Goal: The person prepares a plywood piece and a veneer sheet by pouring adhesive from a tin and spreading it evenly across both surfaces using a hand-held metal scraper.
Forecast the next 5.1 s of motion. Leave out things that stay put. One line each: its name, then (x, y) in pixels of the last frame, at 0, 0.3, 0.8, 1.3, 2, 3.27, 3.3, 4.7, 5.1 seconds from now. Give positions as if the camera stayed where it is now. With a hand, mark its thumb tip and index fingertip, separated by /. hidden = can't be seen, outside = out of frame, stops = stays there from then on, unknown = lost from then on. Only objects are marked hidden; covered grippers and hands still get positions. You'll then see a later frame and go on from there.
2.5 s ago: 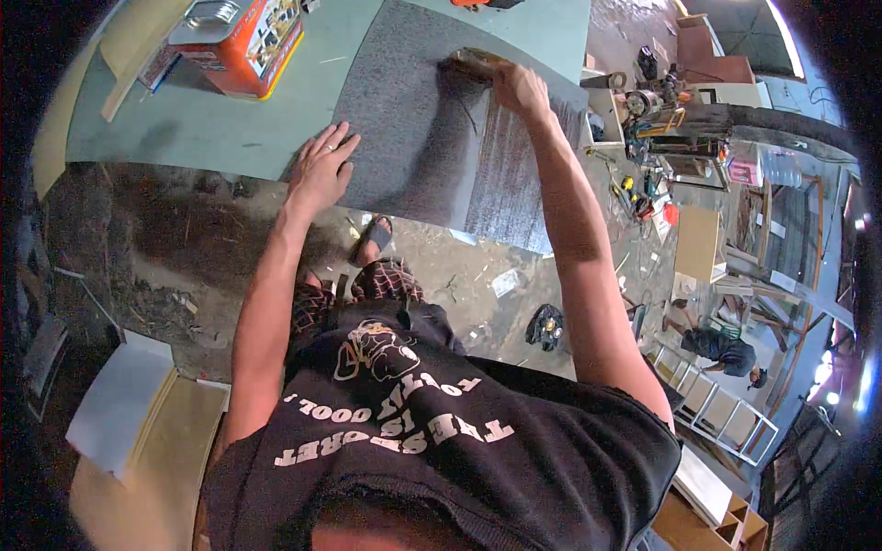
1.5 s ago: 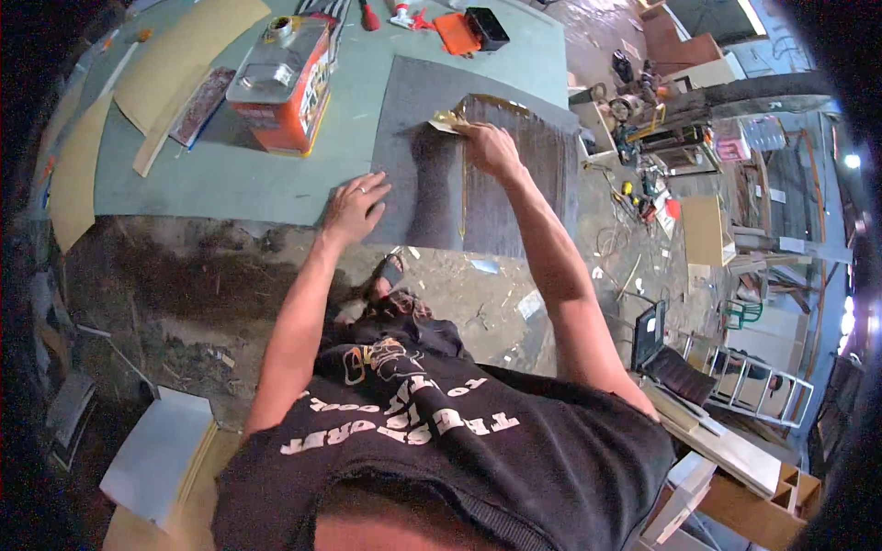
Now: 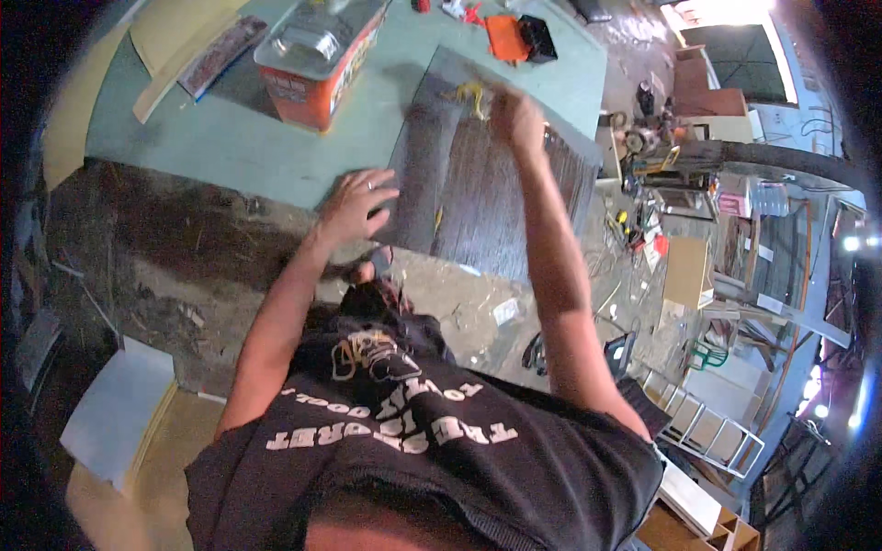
flat metal scraper: (485, 94) (485, 96) (429, 271) (467, 102) (492, 133) (597, 265) (599, 271) (549, 326) (546, 322)
dark veneer sheet: (489, 163) (489, 163) (489, 163) (495, 171) (499, 179) (541, 191) (542, 199) (553, 222) (558, 223)
left hand: (383, 211)/(392, 192) (391, 207)/(401, 189) (375, 199)/(390, 180) (376, 239)/(366, 236) (400, 269)/(391, 271) (488, 202)/(479, 166) (493, 212)/(483, 176) (513, 299)/(486, 294) (509, 295)/(481, 291)
right hand: (492, 95)/(487, 85) (500, 108)/(497, 102) (460, 281)/(447, 268) (486, 135)/(477, 113) (501, 154)/(499, 142) (603, 292)/(605, 274) (607, 292)/(608, 274) (566, 323)/(556, 316) (563, 317)/(549, 315)

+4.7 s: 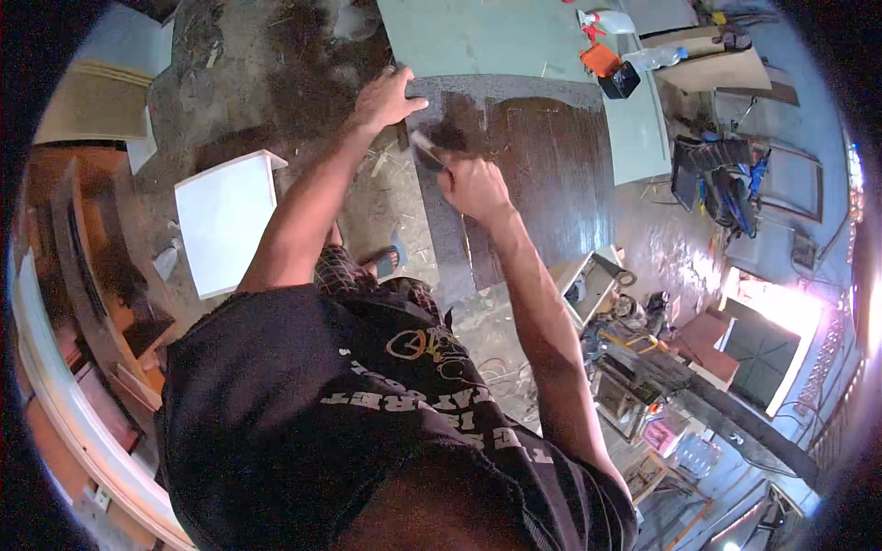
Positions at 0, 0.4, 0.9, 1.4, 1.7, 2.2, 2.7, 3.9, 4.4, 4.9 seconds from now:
flat metal scraper: (429, 149) (430, 142) (458, 231) (456, 226) (453, 234) (460, 296) (617, 235) (529, 351) (580, 312) (522, 156)
dark veneer sheet: (515, 168) (508, 177) (511, 181) (508, 176) (503, 174) (501, 185) (522, 169) (552, 164) (552, 164) (544, 141)
left hand: (423, 102)/(407, 75) (422, 105)/(405, 77) (428, 102)/(409, 78) (424, 90)/(403, 65) (425, 87)/(404, 60) (428, 89)/(407, 64) (431, 78)/(414, 56) (447, 148)/(426, 159) (467, 211)/(461, 228) (457, 150)/(439, 165)
right hand: (450, 169)/(446, 152) (454, 155)/(441, 141) (479, 246)/(460, 229) (480, 237)/(465, 222) (475, 248)/(461, 232) (480, 305)/(475, 298) (656, 273)/(642, 245) (530, 365)/(529, 361) (579, 323)/(579, 315) (539, 179)/(528, 156)

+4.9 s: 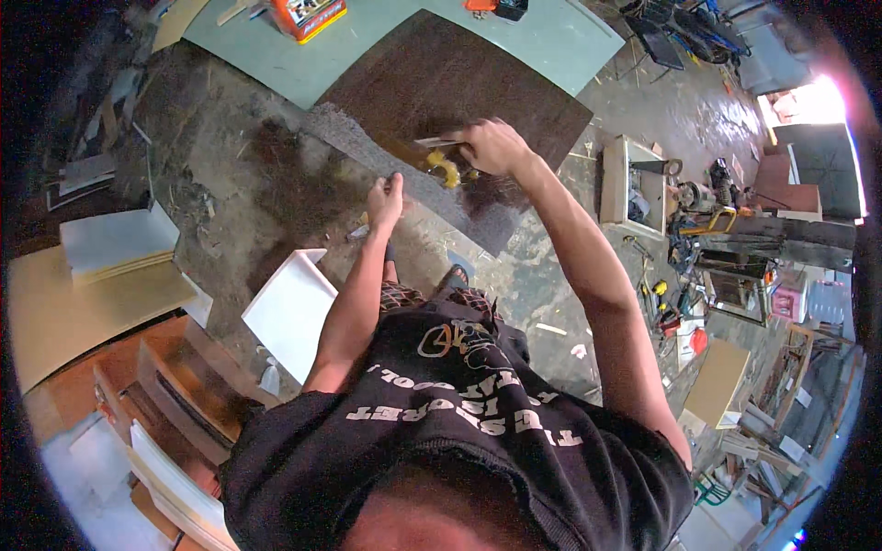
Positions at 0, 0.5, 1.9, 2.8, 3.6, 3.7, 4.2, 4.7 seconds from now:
flat metal scraper: (441, 142) (489, 227) (434, 146) (434, 148) (400, 195) (398, 174) (398, 129) (331, 173)
dark veneer sheet: (448, 117) (429, 130) (406, 95) (376, 97) (400, 87) (397, 86) (397, 81) (363, 64)
left hand: (400, 172)/(401, 191) (377, 168)/(373, 182) (351, 139)/(358, 160) (385, 173)/(386, 184) (387, 159)/(389, 172) (372, 151)/(377, 164) (346, 130)/(348, 141) (322, 117)/(323, 124)
right hand: (466, 148)/(447, 137) (515, 229)/(499, 223) (445, 152)/(443, 138) (456, 159)/(453, 148) (415, 213)/(407, 195) (412, 195)/(403, 173) (414, 137)/(415, 123) (344, 183)/(344, 173)

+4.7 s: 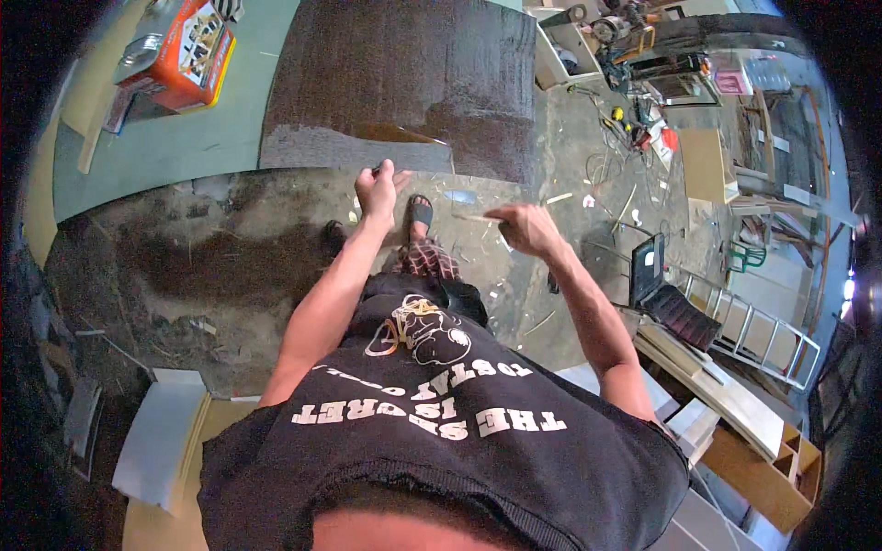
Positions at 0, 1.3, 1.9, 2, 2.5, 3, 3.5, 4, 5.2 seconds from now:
flat metal scraper: (475, 215) (423, 164) (419, 195) (405, 172) (359, 131) (328, 146) (302, 158) (294, 240) (453, 145)
dark veneer sheet: (400, 77) (430, 71) (426, 66) (424, 72) (425, 66) (426, 68) (432, 71) (445, 78) (445, 78)
left hand: (389, 160)/(391, 167) (348, 154)/(353, 163) (344, 156)/(351, 166) (338, 164)/(344, 172) (330, 168)/(338, 179) (311, 180)/(318, 180) (309, 196)/(313, 194) (296, 243)/(297, 233) (322, 308)/(324, 306)
right hand: (507, 219)/(491, 209) (443, 181)/(424, 163) (450, 196)/(432, 183) (440, 196)/(419, 175) (389, 139)/(373, 124) (368, 168)/(343, 147) (323, 160)/(316, 150) (317, 231)/(306, 218) (479, 155)/(466, 151)

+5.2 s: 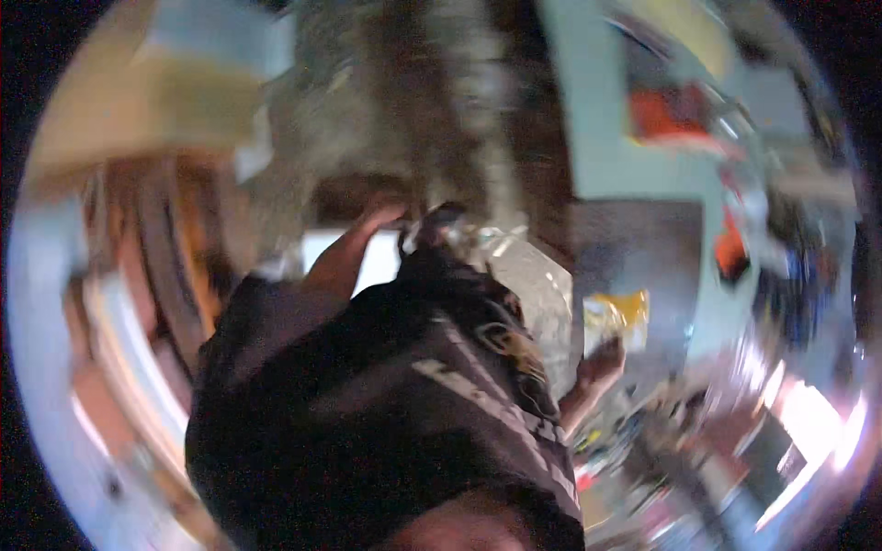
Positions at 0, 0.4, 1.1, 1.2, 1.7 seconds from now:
flat metal scraper: (615, 318) (527, 324) (416, 388) (410, 384) (373, 372)
left hand: (399, 222)/(399, 224) (402, 383)/(398, 376) (384, 407)/(382, 405) (389, 402)/(390, 402) (379, 414)/(380, 417)
right hand: (615, 342)/(611, 330) (557, 338)/(541, 319) (424, 394)/(419, 377) (417, 390)/(416, 374) (373, 373)/(371, 363)

